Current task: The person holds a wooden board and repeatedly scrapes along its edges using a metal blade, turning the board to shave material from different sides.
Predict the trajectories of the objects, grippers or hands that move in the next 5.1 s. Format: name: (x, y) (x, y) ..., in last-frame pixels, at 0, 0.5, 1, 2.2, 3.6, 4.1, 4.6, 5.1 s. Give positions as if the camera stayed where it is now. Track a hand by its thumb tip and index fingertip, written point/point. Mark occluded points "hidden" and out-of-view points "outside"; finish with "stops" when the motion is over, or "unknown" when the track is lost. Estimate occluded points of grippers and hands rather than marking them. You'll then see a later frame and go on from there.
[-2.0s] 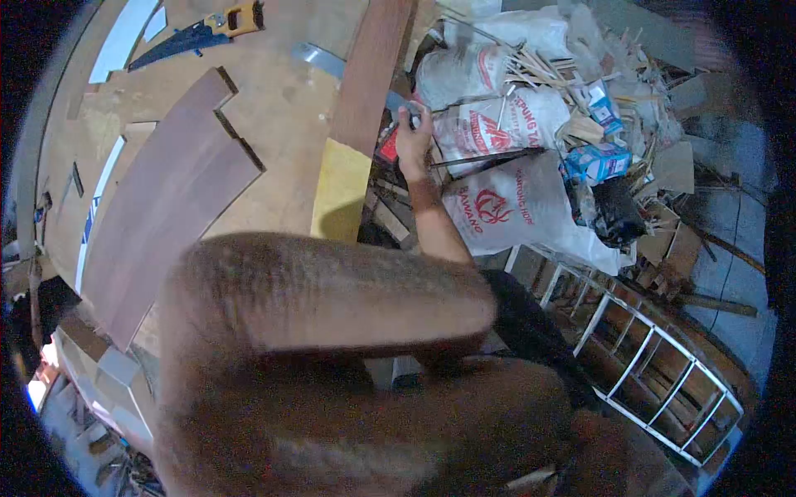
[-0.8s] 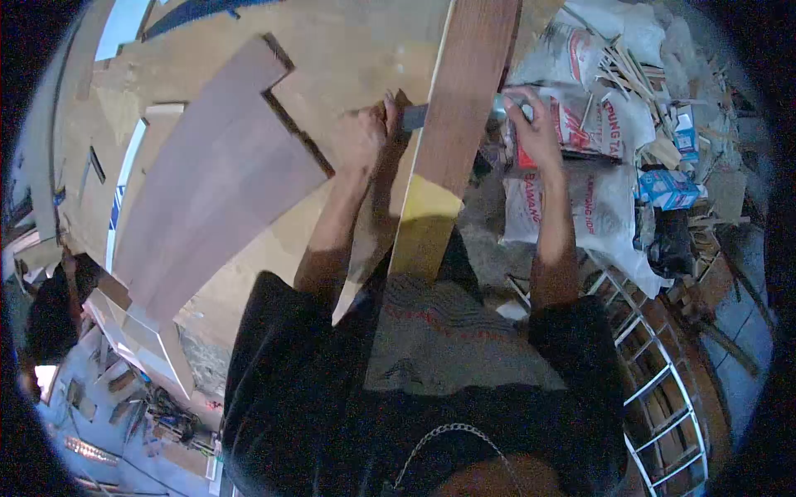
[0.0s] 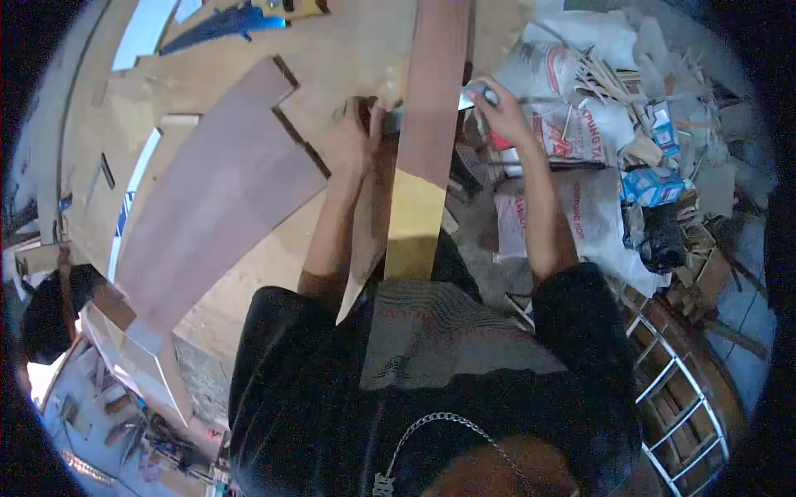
long metal blade with red grip: (397, 119) (376, 102) (396, 83) (496, 117) (487, 117) (471, 58) (506, 36) (478, 33)
long brown veneer strip: (437, 68) (444, 11) (428, 3) outside (406, 38) outside outside outside
left hand: (384, 104)/(364, 102) (469, 74)/(406, 17) (463, 66)/(405, 9) (451, 65)/(410, 8) (469, 55)/(369, 14) outside outside outside
right hand: (470, 95)/(471, 88) (471, 92)/(474, 81) (472, 118)/(487, 107) (512, 128)/(528, 122) (507, 149)/(517, 152) (500, 101)/(508, 106) (525, 87)/(528, 93) (499, 50)/(507, 53)

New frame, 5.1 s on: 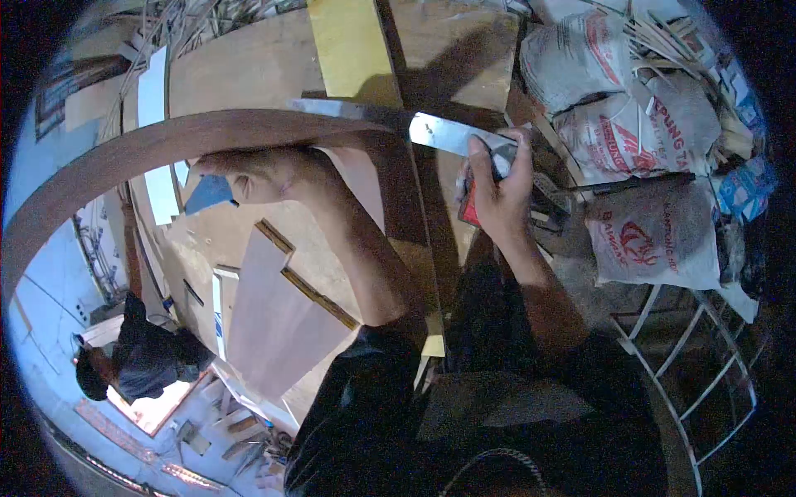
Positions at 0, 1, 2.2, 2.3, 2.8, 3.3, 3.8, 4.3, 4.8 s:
long metal blade with red grip: (429, 130) (519, 211) (433, 166) (435, 170) (482, 209) (520, 223) (439, 219) (383, 248) (447, 250)
long brown veneer strip: (224, 130) (234, 174) (235, 130) (231, 127) (229, 127) (223, 198) (326, 162) (324, 175) (322, 201)
left hand: (213, 154)/(217, 135) (231, 127)/(245, 128) (237, 129)/(263, 111) (236, 129)/(261, 110) (234, 133)/(257, 114) (245, 155)/(268, 138) (253, 186)/(270, 180) (244, 186)/(262, 186) (238, 192)/(263, 188)
right hand: (470, 146)/(490, 135) (595, 257)/(605, 254) (457, 183)/(479, 170) (461, 190)/(485, 175) (537, 264)/(565, 253) (589, 262)/(613, 254) (560, 185)/(576, 165) (542, 223)/(553, 197) (561, 249)/(575, 222)

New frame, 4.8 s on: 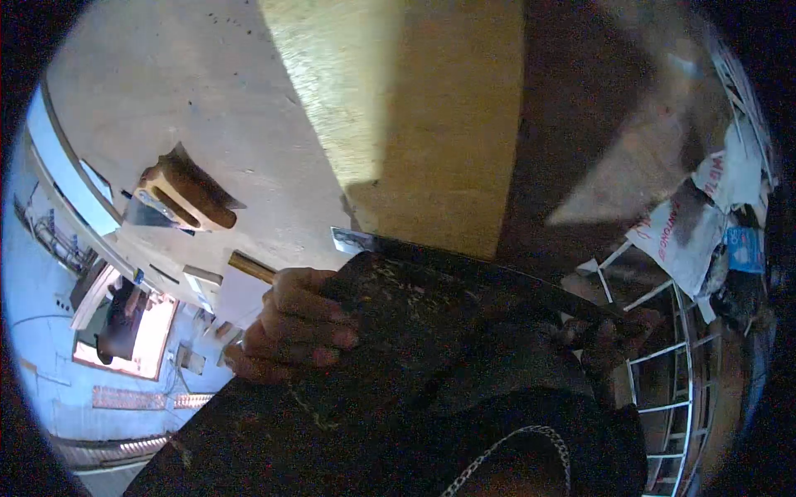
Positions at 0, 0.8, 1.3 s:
long metal blade with red grip: (479, 271) (532, 237) (594, 243)
long brown veneer strip: (379, 367) (329, 439) (422, 173)
left hand: (237, 372)/(274, 360) (283, 356)/(309, 319) (358, 296)/(346, 246)
right hand: (595, 320)/(618, 299) (636, 288)/(646, 278) (668, 281)/(683, 259)

